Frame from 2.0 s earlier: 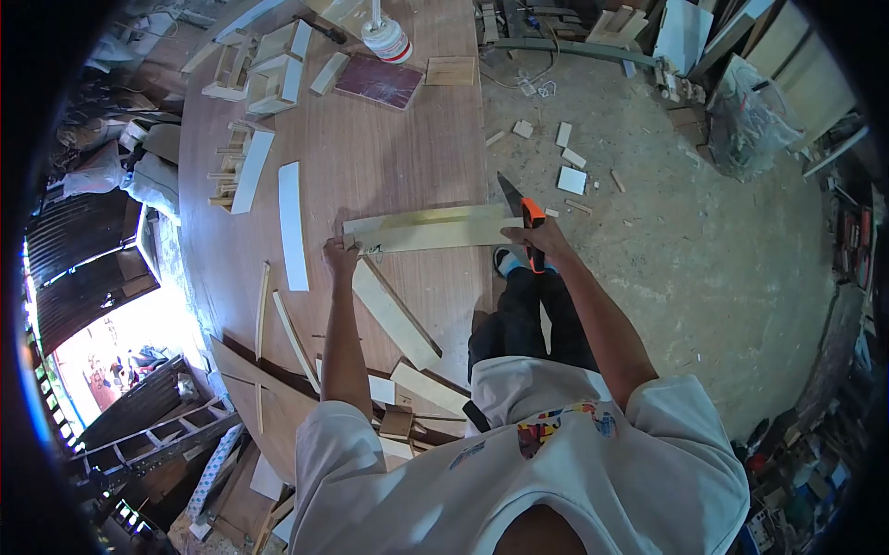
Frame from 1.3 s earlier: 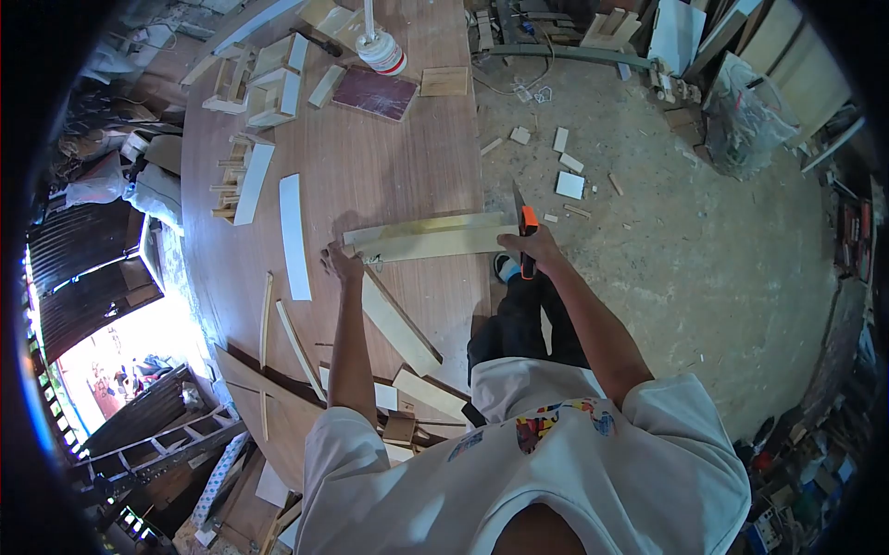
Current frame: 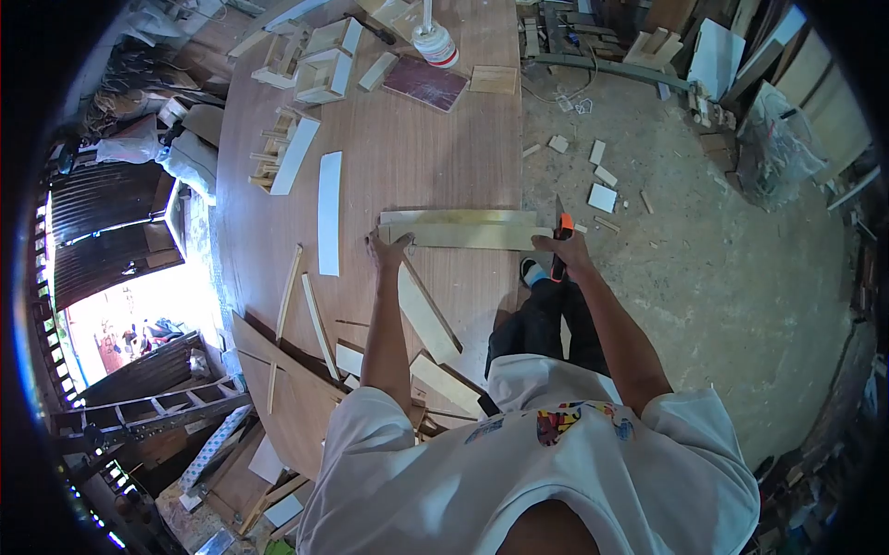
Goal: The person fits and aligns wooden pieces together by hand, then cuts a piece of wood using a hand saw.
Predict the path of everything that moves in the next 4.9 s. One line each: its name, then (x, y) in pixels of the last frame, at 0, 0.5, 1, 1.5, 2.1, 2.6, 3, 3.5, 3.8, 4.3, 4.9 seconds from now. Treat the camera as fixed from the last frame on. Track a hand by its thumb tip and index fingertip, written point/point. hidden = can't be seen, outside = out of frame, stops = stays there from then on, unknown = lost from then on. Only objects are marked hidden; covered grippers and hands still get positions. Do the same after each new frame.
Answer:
hand saw with orange and black handle: (563, 228) (563, 227) (565, 226) (566, 222) (568, 222) (568, 221) (577, 227) (588, 225) (584, 220) (564, 216) (559, 220)
left hand: (413, 237)/(387, 230) (411, 237)/(383, 222) (411, 236)/(379, 224) (413, 233)/(390, 211) (527, 208)/(518, 184) (525, 212)/(520, 188) (529, 214)/(525, 207) (526, 217)/(521, 210) (527, 213)/(525, 205) stops
right hand: (536, 240)/(552, 239) (536, 240)/(553, 238) (537, 239)/(553, 237) (536, 234)/(556, 234) (536, 235)/(553, 236) (537, 234)/(554, 236) (556, 241)/(566, 248) (574, 250)/(581, 248) (577, 262)/(582, 254) (554, 233)/(561, 231) (543, 250)/(550, 240)

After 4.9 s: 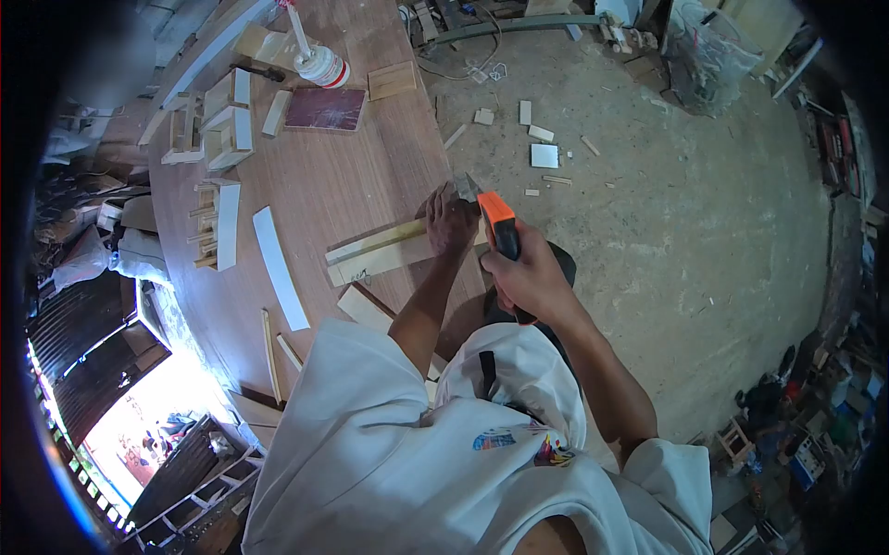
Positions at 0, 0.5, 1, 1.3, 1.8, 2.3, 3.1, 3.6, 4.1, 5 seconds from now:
hand saw with orange and black handle: (495, 216) (504, 232) (510, 243) (516, 255) (511, 262) (510, 262) (508, 261) (508, 259) (509, 263) (505, 252)
right hand: (487, 255)/(492, 241) (500, 277)/(508, 268) (511, 298)/(510, 286) (505, 300)/(515, 293) (500, 307)/(504, 311) (502, 301)/(504, 311) (494, 303)/(500, 310) (496, 294)/(500, 305) (495, 303)/(500, 312) (489, 287)/(494, 294)

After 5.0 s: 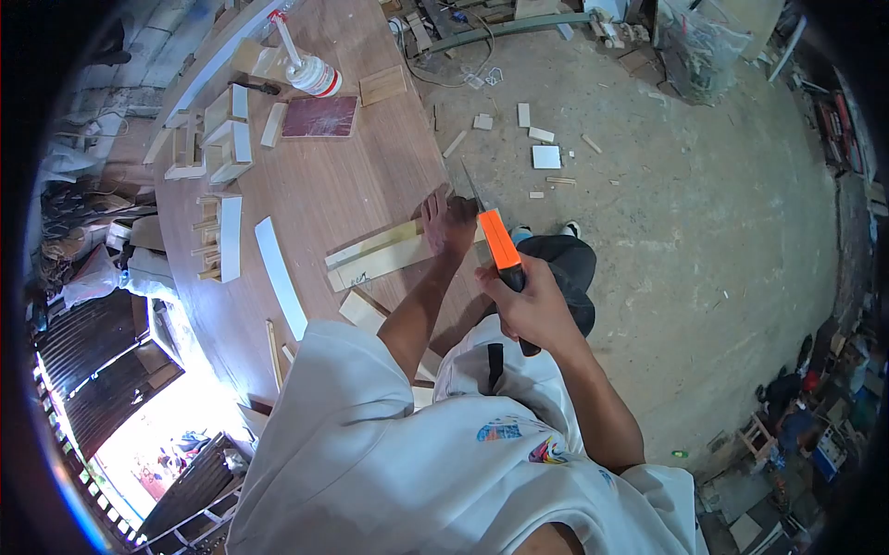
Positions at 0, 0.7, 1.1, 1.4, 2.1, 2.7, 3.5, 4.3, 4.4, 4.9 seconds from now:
hand saw with orange and black handle: (496, 236) (549, 238) (516, 242) (506, 237) (494, 225) (495, 224) (493, 225) (495, 222) (492, 214) (493, 211)
right hand: (481, 274)/(488, 282) (538, 297)/(549, 269) (518, 301)/(521, 276) (506, 292)/(507, 280) (492, 272)/(497, 270) (494, 266)/(502, 267) (481, 269)/(499, 270) (489, 268)/(502, 269) (486, 259)/(498, 261) (489, 255)/(499, 255)

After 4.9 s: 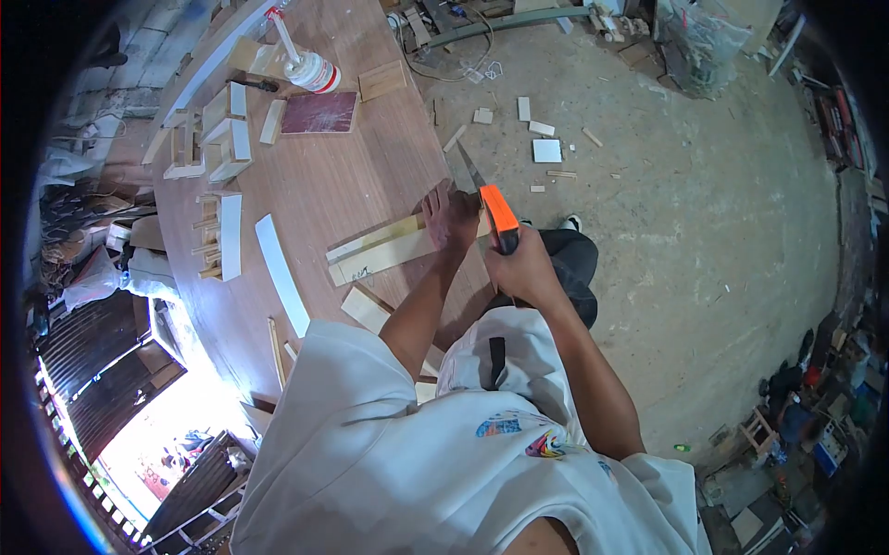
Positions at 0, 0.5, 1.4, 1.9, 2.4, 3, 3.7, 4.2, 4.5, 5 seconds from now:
hand saw with orange and black handle: (495, 205) (497, 210) (495, 217) (513, 228) (494, 219) (492, 207) (525, 236) (512, 231) (506, 227) (499, 230)
left hand: (473, 199)/(463, 197) (473, 200)/(463, 198) (472, 199)/(462, 198) (471, 201)/(465, 199) (473, 201)/(464, 197) (474, 201)/(464, 198) (475, 206)/(462, 186) (479, 240)/(473, 200) stops
right hand: (491, 249)/(501, 249) (490, 256)/(501, 257) (491, 263)/(501, 264) (511, 282)/(519, 282) (489, 265)/(496, 265) (490, 255)/(495, 254) (520, 272)/(527, 261) (509, 286)/(514, 275) (500, 285)/(503, 270) (494, 280)/(497, 272)

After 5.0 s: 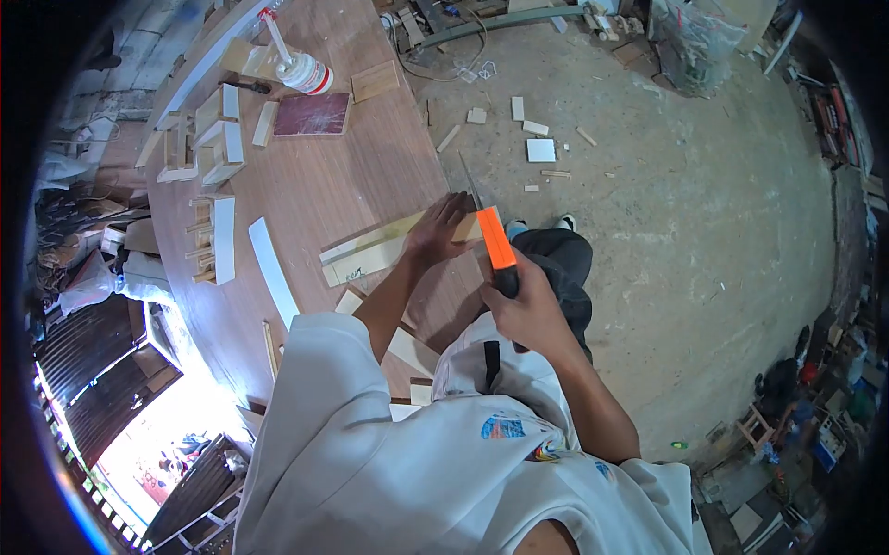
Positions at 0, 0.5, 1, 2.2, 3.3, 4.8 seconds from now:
hand saw with orange and black handle: (493, 233) (484, 207) (495, 219) (484, 200) (485, 203) (486, 215)
right hand: (489, 284)/(492, 275) (486, 258)/(486, 253) (490, 270)/(488, 262) (482, 252)/(481, 244) (479, 242)/(483, 238) (479, 259)/(481, 256)

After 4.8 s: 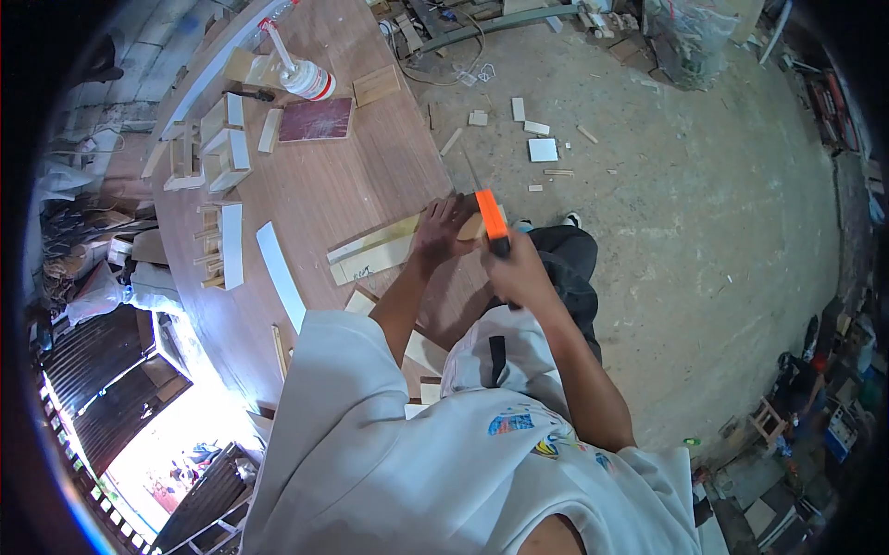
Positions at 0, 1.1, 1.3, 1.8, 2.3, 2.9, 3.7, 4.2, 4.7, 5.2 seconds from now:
hand saw with orange and black handle: (489, 208) (533, 259) (526, 261) (521, 266) (497, 246) (496, 199) (482, 174) (485, 172) (492, 178) (485, 170)
right hand: (484, 252)/(486, 248) (527, 327)/(531, 312) (521, 327)/(523, 312) (509, 330)/(519, 316) (491, 298)/(492, 285) (477, 194)/(489, 196) (467, 178)/(472, 180) (468, 172)/(474, 173) (474, 186)/(483, 188) (467, 174)/(473, 175)

